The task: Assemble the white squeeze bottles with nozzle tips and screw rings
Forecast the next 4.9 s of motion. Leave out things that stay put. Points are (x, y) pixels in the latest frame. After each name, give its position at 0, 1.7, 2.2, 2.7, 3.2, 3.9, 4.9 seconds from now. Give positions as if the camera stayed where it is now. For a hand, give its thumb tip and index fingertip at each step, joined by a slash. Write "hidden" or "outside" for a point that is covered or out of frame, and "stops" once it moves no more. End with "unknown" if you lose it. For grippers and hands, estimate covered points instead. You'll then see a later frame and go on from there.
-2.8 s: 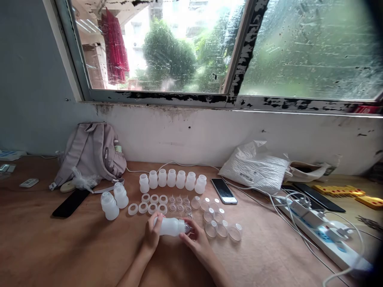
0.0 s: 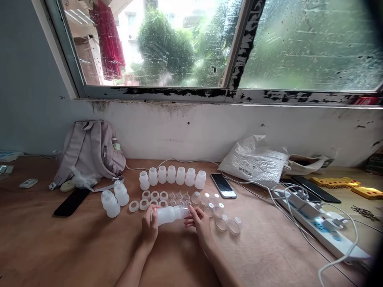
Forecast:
white bottle with nozzle and ring: (168, 215) (176, 221) (182, 223) (177, 224) (137, 186) (133, 190) (132, 188)
clear dome cap: (186, 211) (192, 218) (184, 214) (176, 211) (134, 175) (130, 179) (130, 179)
white screw ring: (163, 204) (163, 204) (163, 204) (163, 204) (163, 204) (163, 204) (179, 219)
left hand: (155, 209)/(160, 211) (167, 217)/(170, 215) (185, 235)/(180, 221) (180, 214)/(180, 205) (137, 174)/(135, 170) (137, 176)/(136, 170) (185, 223)/(181, 213)
right hand: (190, 207)/(190, 215) (201, 213)/(196, 208) (190, 222)/(190, 206) (194, 212)/(191, 206) (194, 211)/(191, 206) (194, 211)/(192, 207) (186, 214)/(184, 212)

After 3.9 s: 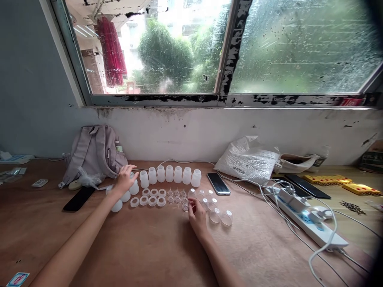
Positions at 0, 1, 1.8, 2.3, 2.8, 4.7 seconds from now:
white screw ring: (161, 202) (176, 212) (177, 215) (178, 209) (181, 210) (172, 207)
clear nozzle tip: (186, 206) (181, 208) (179, 211) (179, 207) (181, 208) (175, 207)
left hand: (137, 173)/(137, 168) (180, 215)/(177, 206) (182, 221)/(179, 211) (176, 201)/(177, 204) (178, 206)/(183, 209) unknown
right hand: (189, 204)/(187, 201) (182, 207)/(180, 205) (183, 207)/(180, 207) (181, 206)/(180, 204) (182, 209)/(184, 210) (177, 210)/(178, 218)

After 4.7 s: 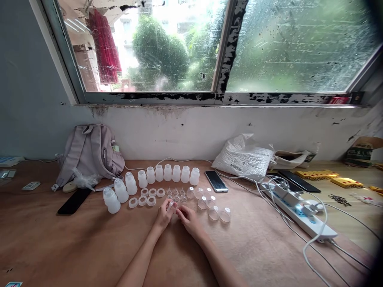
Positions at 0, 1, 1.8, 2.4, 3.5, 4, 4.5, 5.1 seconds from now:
white bottle body: (142, 179) (148, 183) (169, 203) (169, 205) (176, 212) (173, 208) (173, 209) (173, 215)
white screw ring: (172, 206) (175, 204) (178, 200) (178, 203) (182, 207) (180, 201) (181, 203) (180, 204)
clear nozzle tip: (175, 206) (178, 205) (183, 200) (183, 202) hidden (184, 197) stops
right hand: (177, 209)/(178, 217) (181, 206)/(181, 212) (185, 202)/(184, 202) (186, 202)/(185, 203) (184, 202)/(182, 202) (184, 203)/(182, 197) stops

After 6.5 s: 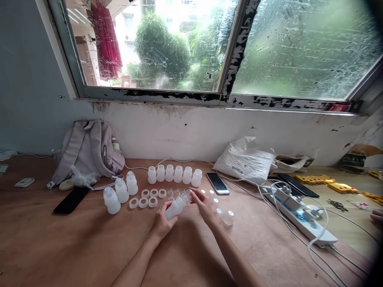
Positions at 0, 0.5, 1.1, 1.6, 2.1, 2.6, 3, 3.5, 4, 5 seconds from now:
white bottle body: (174, 210) (178, 212) (178, 211) (180, 208) (182, 208) (178, 206) (151, 181) (146, 181) (144, 178) (144, 178)
clear dome cap: (187, 196) (187, 202) (187, 203) (187, 197) (182, 199) (172, 194) (147, 169) hidden hidden (140, 170)
white screw ring: (180, 203) (184, 206) (184, 206) (184, 201) (181, 202) (174, 198) (148, 174) hidden hidden (141, 173)
white screw ring: (153, 202) (153, 202) (153, 202) (153, 202) (153, 202) (153, 202) (153, 202) (153, 202) (153, 202) (164, 201)
clear nozzle tip: hidden hidden hidden hidden hidden (182, 209) (176, 211) stops
left hand: (177, 216)/(175, 204) (180, 219)/(179, 207) (182, 218)/(178, 209) (181, 215)/(178, 203) (177, 221)/(177, 203) (176, 193)/(176, 187) (153, 169)/(149, 166) (148, 171)/(142, 167) (147, 168)/(142, 165) (167, 202)/(166, 197)
right hand: (192, 193)/(188, 189) (192, 197)/(191, 197) (191, 201)/(190, 202) (185, 205)/(189, 192) (182, 209)/(183, 197) (178, 216)/(177, 199) (178, 215)/(174, 208) (178, 215)/(174, 212) (179, 215)/(174, 210) (180, 218)/(172, 218)

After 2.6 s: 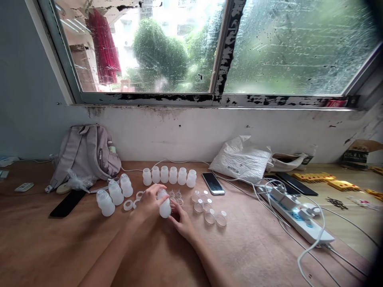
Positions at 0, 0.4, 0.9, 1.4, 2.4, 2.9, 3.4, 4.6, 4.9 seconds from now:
white bottle body: (165, 206) (140, 182) (137, 182) (135, 180) stops
clear dome cap: (162, 195) (139, 171) hidden hidden (133, 172) stops
white screw ring: (163, 199) (140, 175) hidden hidden (134, 175) stops
white screw ring: (147, 203) (147, 203) (147, 203) (147, 203) (157, 202) (168, 215) (173, 210) (177, 211) (169, 206)
clear nozzle tip: (174, 210) (169, 212) (169, 212) (169, 212) (167, 213) (173, 210) (174, 208) (177, 210) (172, 206)
left hand: (166, 194)/(166, 188) (145, 171)/(142, 168) (142, 172)/(137, 169) (140, 169)/(136, 166) (160, 202)/(159, 198) (173, 222)/(173, 211) (170, 201)/(173, 204) (174, 213)/(177, 208) (166, 205)/(169, 203)
right hand: (170, 217)/(170, 200) (171, 216)/(167, 209) (170, 216)/(167, 213) (171, 215)/(167, 210) (172, 219)/(165, 219) (180, 208)/(174, 207) (175, 208)/(173, 204) (178, 210)/(180, 210) (175, 205)/(174, 203)

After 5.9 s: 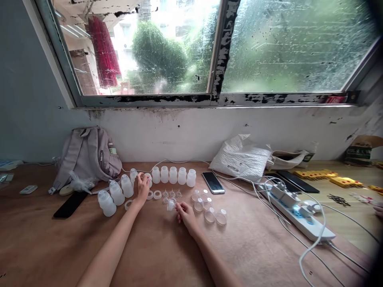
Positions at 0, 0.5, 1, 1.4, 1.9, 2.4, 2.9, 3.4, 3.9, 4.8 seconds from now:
white bottle body: (147, 180) (159, 207) (161, 203) (161, 208) (162, 212) (165, 214) (170, 215) (168, 217) (165, 212) (168, 213)
clear dome cap: (196, 195) (196, 195) (196, 195) (196, 195) (196, 195) (196, 195) (196, 195) (196, 195) (187, 200) (181, 200)
white screw ring: (171, 205) (172, 202) (173, 195) (171, 204) (172, 208) (172, 204) (176, 208) (175, 211) (171, 204) (174, 205)
clear nozzle tip: (175, 205) (176, 202) (177, 197) (176, 202) (177, 206) (177, 202) stops
left hand: (149, 179)/(149, 178) (157, 204)/(158, 202) (165, 208)/(161, 195) (164, 213)/(165, 200) (164, 217)/(166, 205) (168, 213)/(170, 207) (175, 221)/(174, 207) (174, 223)/(175, 213) (169, 216)/(166, 202) (170, 218)/(168, 203)
right hand: (177, 203)/(176, 210) (179, 201)/(179, 206) (178, 200)/(178, 198) (178, 202)/(177, 201) (178, 203)/(182, 211) (177, 204)/(173, 198) (174, 205)/(173, 203) (175, 208)/(174, 202) (177, 203)/(180, 197) (184, 199)/(183, 194)

